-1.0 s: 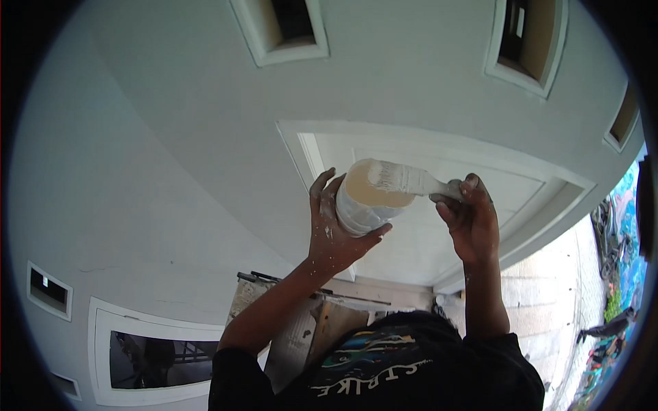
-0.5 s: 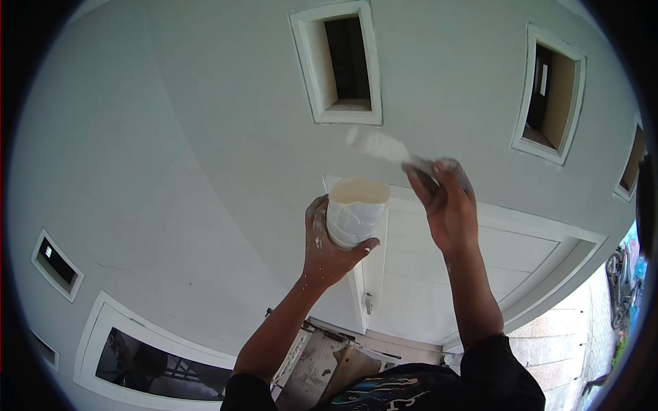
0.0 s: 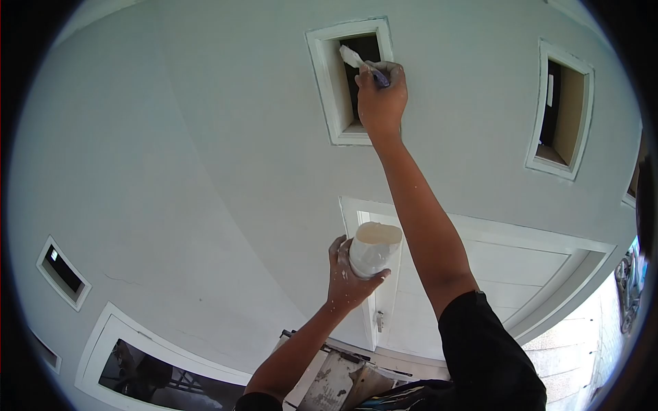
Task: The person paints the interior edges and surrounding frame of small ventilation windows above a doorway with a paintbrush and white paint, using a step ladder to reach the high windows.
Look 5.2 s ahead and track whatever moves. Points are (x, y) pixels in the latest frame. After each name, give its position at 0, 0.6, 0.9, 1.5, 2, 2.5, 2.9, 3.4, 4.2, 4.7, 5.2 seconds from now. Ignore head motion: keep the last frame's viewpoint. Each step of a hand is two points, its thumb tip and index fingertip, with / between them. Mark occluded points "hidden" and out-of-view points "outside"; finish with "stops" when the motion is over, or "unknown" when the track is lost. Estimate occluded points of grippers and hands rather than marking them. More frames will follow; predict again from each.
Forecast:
paintbrush with purple handle: (365, 67) (359, 60) (360, 59) (354, 56) (352, 54) (359, 64) (362, 74) (355, 70) (350, 70) (361, 51) (367, 61)
right hand: (364, 68)/(372, 68) (359, 61)/(365, 58) (362, 60)/(368, 58) (353, 54)/(361, 52) (352, 54)/(361, 52) (359, 62)/(366, 60) (361, 73)/(368, 72) (353, 69)/(362, 68) (353, 69)/(362, 66) (362, 44)/(367, 47) (366, 60)/(374, 62)

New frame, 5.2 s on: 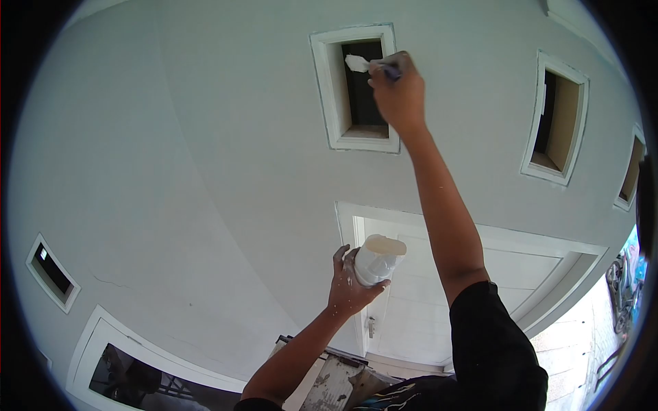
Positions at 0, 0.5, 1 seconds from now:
paintbrush with purple handle: (373, 67) (357, 83) (366, 91)
right hand: (372, 65)/(379, 68) (362, 83)/(371, 83) (369, 93)/(376, 89)

